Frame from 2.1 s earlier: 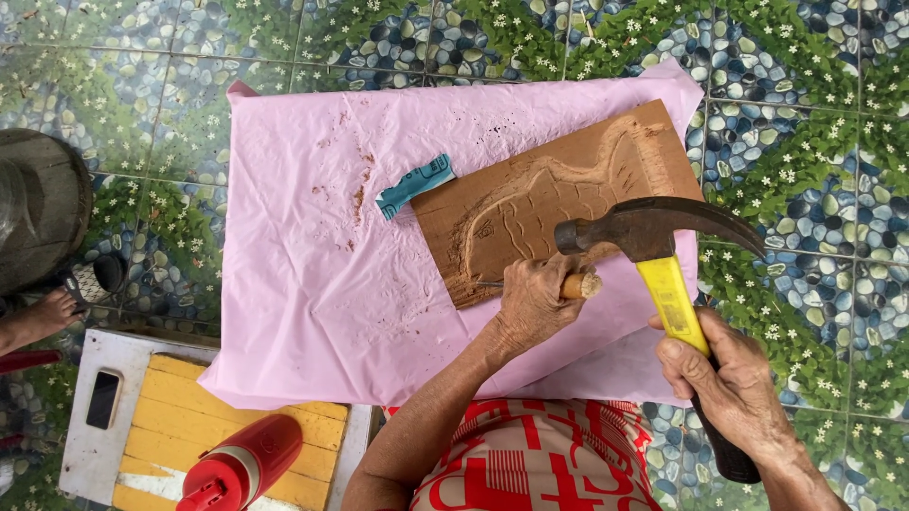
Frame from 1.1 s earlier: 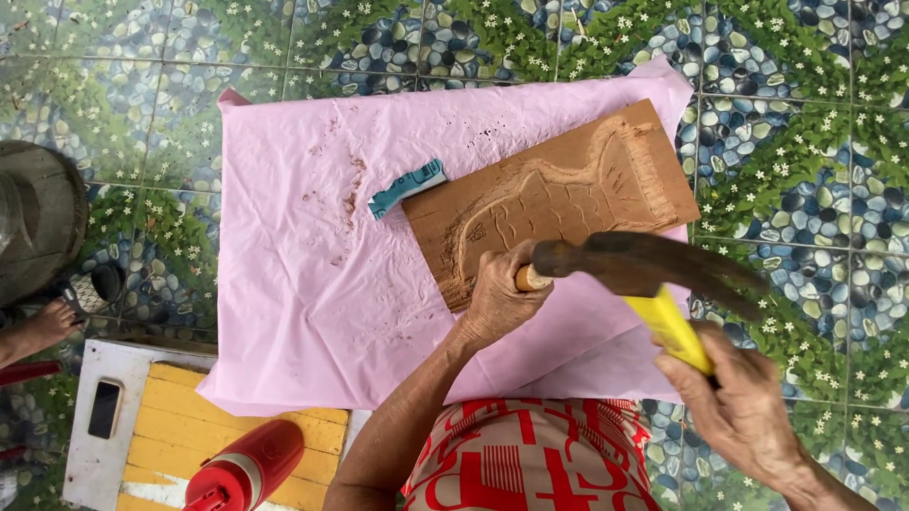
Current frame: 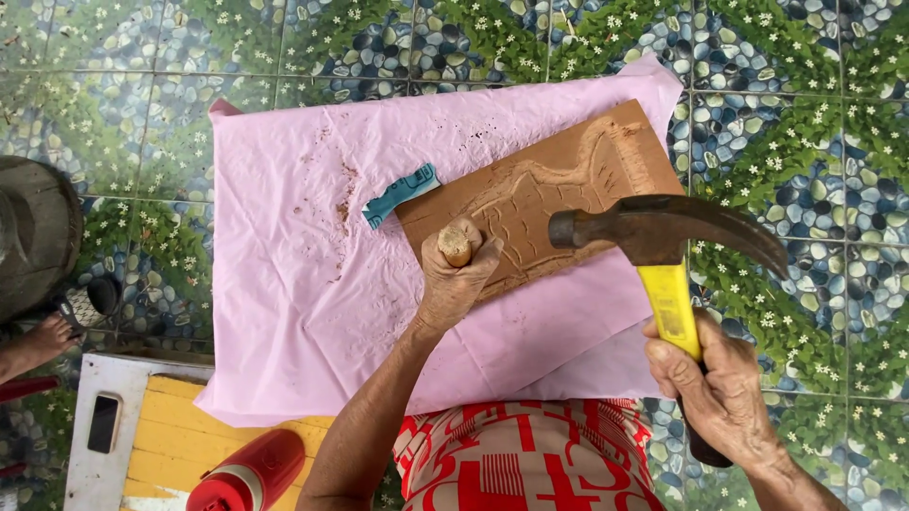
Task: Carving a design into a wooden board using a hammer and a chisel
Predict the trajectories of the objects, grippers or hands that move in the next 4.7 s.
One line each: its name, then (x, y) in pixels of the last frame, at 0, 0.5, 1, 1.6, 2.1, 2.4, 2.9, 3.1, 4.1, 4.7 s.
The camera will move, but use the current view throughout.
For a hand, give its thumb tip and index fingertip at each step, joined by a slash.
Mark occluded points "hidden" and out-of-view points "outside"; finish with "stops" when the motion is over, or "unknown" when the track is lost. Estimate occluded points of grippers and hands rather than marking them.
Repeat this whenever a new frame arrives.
claw hammer with yellow and black handle: (672, 308) (661, 316) (655, 317) (652, 316) (658, 302) (620, 282) (640, 259) (683, 243) (657, 248) (638, 241)
wooden-handled chisel: (454, 253) (465, 255) (463, 253) (475, 251) (483, 253) (488, 252) (493, 253) (493, 252) (501, 238) (506, 230)
left hand: (501, 242)/(469, 257) (508, 244)/(478, 263) (503, 240)/(477, 258) (514, 241)/(491, 259) (514, 245)/(492, 260) (519, 244)/(510, 245) (523, 248)/(501, 261) (523, 247)/(501, 262) (525, 237)/(515, 243) (528, 228)/(520, 231)
right hand: (660, 348)/(649, 334) (653, 358)/(640, 347) (648, 359)/(636, 349) (647, 357)/(634, 346) (653, 349)/(644, 331) (632, 328)/(636, 312) (653, 312)/(644, 294) (667, 303)/(658, 280) (660, 292)/(649, 282) (649, 278)/(637, 268)

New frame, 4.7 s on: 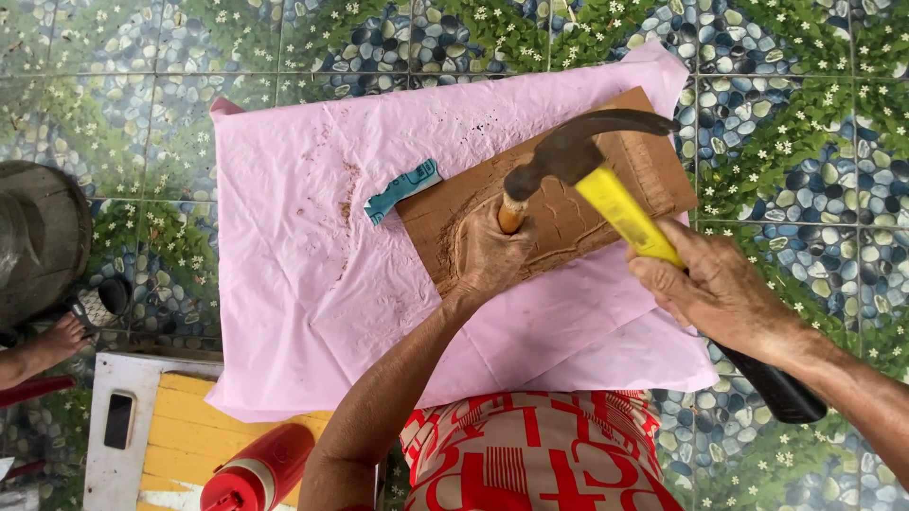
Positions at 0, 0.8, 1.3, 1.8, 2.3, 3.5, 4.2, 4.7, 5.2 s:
claw hammer with yellow and black handle: (641, 231) (666, 219) (695, 207) (695, 205) (649, 222) (680, 212) (756, 243) (726, 310) (703, 295)
wooden-handled chisel: (507, 223) (495, 219) (503, 220) (506, 222) (509, 220) (512, 216) (379, 220) (229, 288) (219, 323)
small table with pink cover: (453, 240) (453, 240) (453, 240) (453, 240) (453, 240) (453, 240) (453, 240) (438, 254) (430, 247)
left hand: (529, 220)/(521, 223) (524, 220)/(507, 224) (526, 226)/(513, 231) (529, 225)/(515, 229) (528, 226)/(519, 229) (531, 222)/(524, 214) (419, 209)/(421, 210) (247, 295)/(245, 265) (241, 302)/(231, 302)
right hand: (653, 268)/(641, 258) (659, 254)/(652, 260) (682, 255)/(667, 249) (677, 258)/(661, 252) (662, 251)/(651, 253) (669, 248)/(654, 253) (714, 264)/(722, 254) (698, 321)/(705, 307) (683, 309)/(678, 298)

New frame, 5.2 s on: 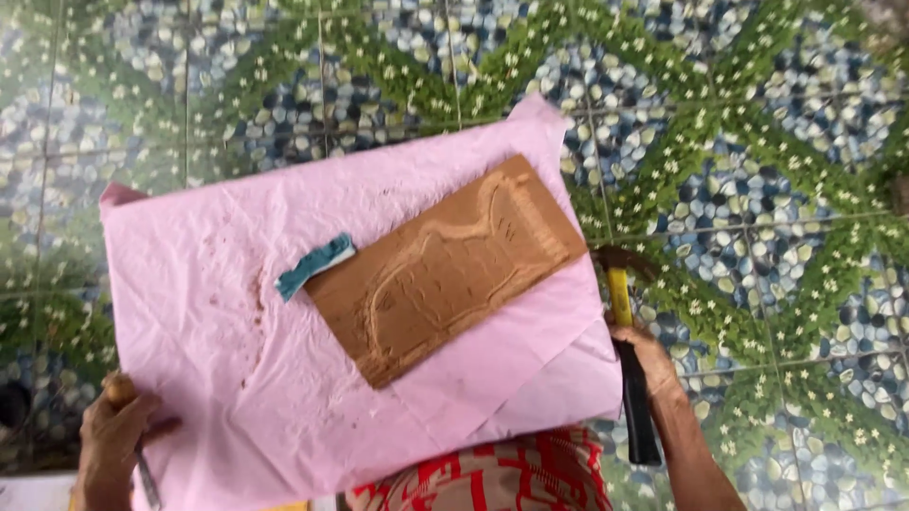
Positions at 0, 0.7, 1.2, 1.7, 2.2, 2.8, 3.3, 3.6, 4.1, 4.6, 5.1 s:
claw hammer with yellow and black handle: (623, 324) (688, 292) (696, 293) (727, 323) (658, 345) (683, 361) (692, 376) (685, 378) (722, 358) (674, 357) (690, 355)
wooden-handled chisel: (132, 433) (207, 377) (212, 365) (404, 344) (561, 358) (553, 317) (552, 319) (546, 308) (545, 298) (540, 297) (537, 298)
small table with pink cover: (362, 315) (432, 284) (438, 280) stops
left hand: (159, 404)/(146, 405) (238, 349)/(230, 333) (236, 349)/(226, 337) (449, 338)/(428, 334) (631, 379)/(599, 344) (604, 312)/(576, 319) (616, 323)/(581, 306) (580, 288)/(573, 294) (599, 287)/(568, 280) (568, 280)/(559, 273) (565, 292)/(559, 259)
right hand: (608, 339)/(603, 329) (673, 302)/(670, 294) (681, 304)/(681, 290) (710, 332)/(698, 337) (639, 364)/(633, 362) (664, 385)/(657, 380) (674, 411)/(663, 401) (672, 408)/(663, 406) (692, 387)/(687, 397) (683, 381)/(660, 385) (668, 379)/(662, 381)

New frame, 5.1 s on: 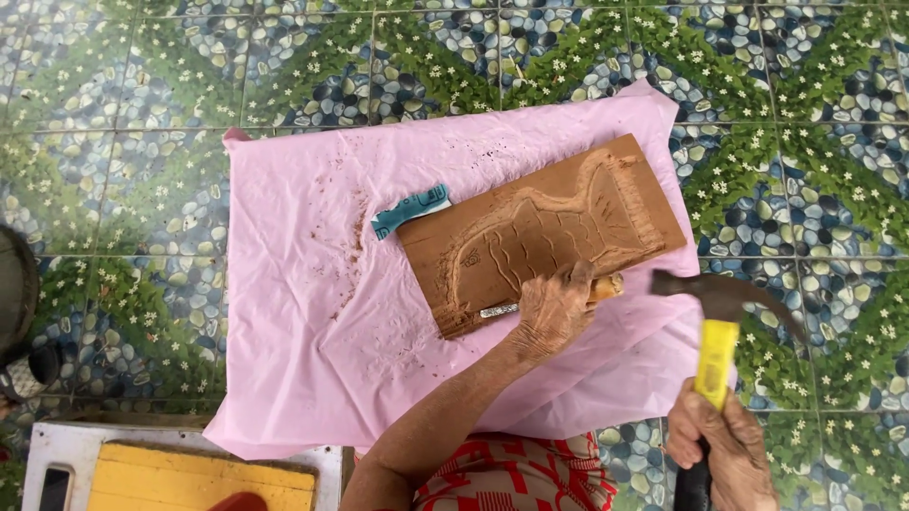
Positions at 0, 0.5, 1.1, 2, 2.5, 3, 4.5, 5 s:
claw hammer with yellow and black handle: (712, 373) (694, 365) (708, 366) (671, 364) (697, 359) (642, 356) (622, 356) (627, 416)
wooden-handled chisel: (554, 299) (554, 304) (545, 298) (531, 301) (527, 310) (518, 315) (518, 347) (514, 341)
left hand: (584, 295)/(580, 261) (609, 291)/(579, 283) (581, 292)/(573, 267) (573, 281)/(561, 278) (588, 302)/(557, 291) (568, 316)/(548, 305) (567, 348)/(543, 355) (555, 344)/(544, 333)
right hand: (685, 397)/(679, 399) (677, 386)/(665, 384) (691, 398)/(681, 399) (669, 392)/(656, 397) (674, 388)/(665, 391) (630, 378)/(625, 380) (609, 371)/(609, 373) (621, 445)/(603, 443)

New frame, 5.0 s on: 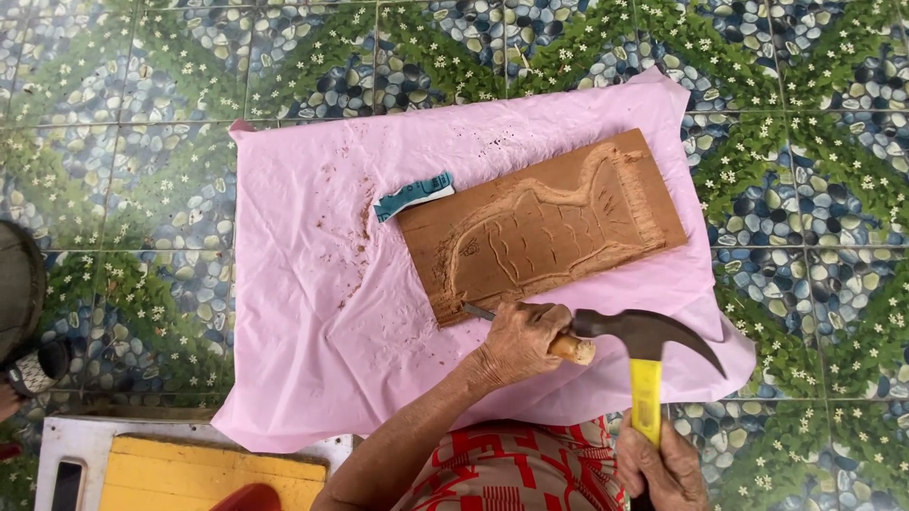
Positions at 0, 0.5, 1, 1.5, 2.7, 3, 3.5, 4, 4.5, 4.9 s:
claw hammer with yellow and black handle: (646, 405) (717, 422) (731, 429) (666, 415) (698, 411) (695, 406) (706, 413) (727, 385) (744, 360) (690, 336)
wooden-handled chisel: (531, 331) (531, 327) (532, 323) (530, 317) (580, 333) (572, 323) (569, 310) (566, 300) (564, 290) (559, 288)
left hand: (573, 334)/(560, 323) (584, 333)/(550, 327) (566, 316)/(550, 319) (572, 313)/(546, 312) (641, 339)/(620, 330) (627, 319)/(605, 319) (641, 315)/(596, 304) (600, 283)/(591, 278) (590, 279)/(587, 269) (577, 288)/(581, 252)
right hand: (640, 434)/(622, 432) (678, 446)/(669, 458) (685, 443)/(672, 443) (652, 437)/(648, 440) (669, 429)/(663, 424) (667, 425)/(661, 423) (688, 436)/(683, 440) (702, 412)/(698, 417) (706, 394)/(702, 382) (677, 354)/(669, 358)

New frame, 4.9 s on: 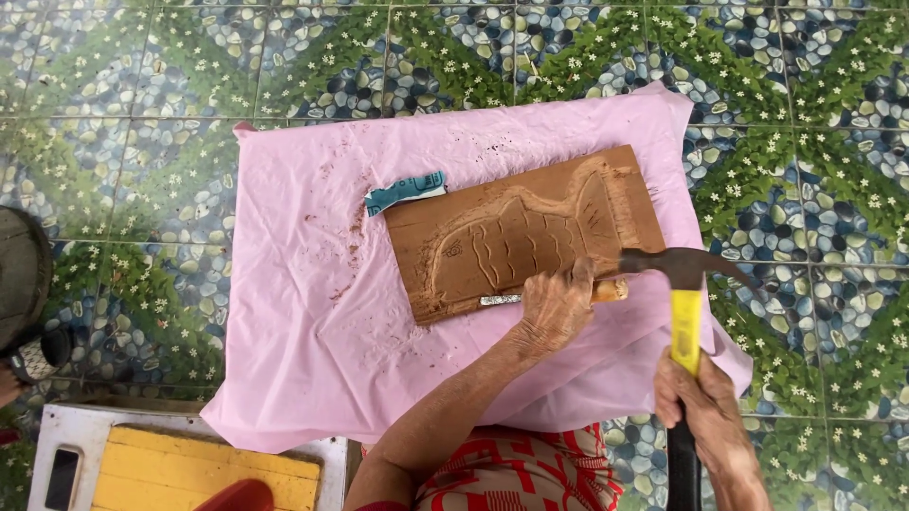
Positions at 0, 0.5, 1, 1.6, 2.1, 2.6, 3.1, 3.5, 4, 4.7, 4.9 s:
claw hammer with yellow and black handle: (685, 346) (702, 347) (752, 352) (705, 346) (740, 337) (676, 356) (711, 353) (693, 357) (705, 374) (652, 377) (710, 369)
wooden-handled chisel: (557, 294) (553, 293) (553, 290) (549, 288) (544, 288) (534, 290) (533, 292) (530, 293) (530, 296) (517, 299) (520, 298)
wooden board with fish carving: (524, 234) (521, 234) (523, 235) (517, 236) (512, 237) (508, 238) (508, 240) (504, 242) stops
left hand: (574, 295)/(580, 259) (605, 284)/(585, 276) (605, 280)/(580, 278) (603, 291)/(579, 266) (600, 288)/(583, 266) (594, 291)/(577, 269) (590, 295)/(572, 270) (588, 299)/(571, 272) (586, 308)/(580, 284) (572, 310)/(562, 280) (576, 308)/(562, 280)
right hand: (671, 364)/(663, 368) (683, 368)/(673, 364) (714, 376)/(707, 377) (695, 372)/(680, 371) (706, 363)/(699, 361) (678, 379)/(669, 387) (692, 376)/(680, 376) (679, 383)/(667, 385) (683, 403)/(672, 396) (649, 402)/(635, 408) (672, 396)/(670, 402)

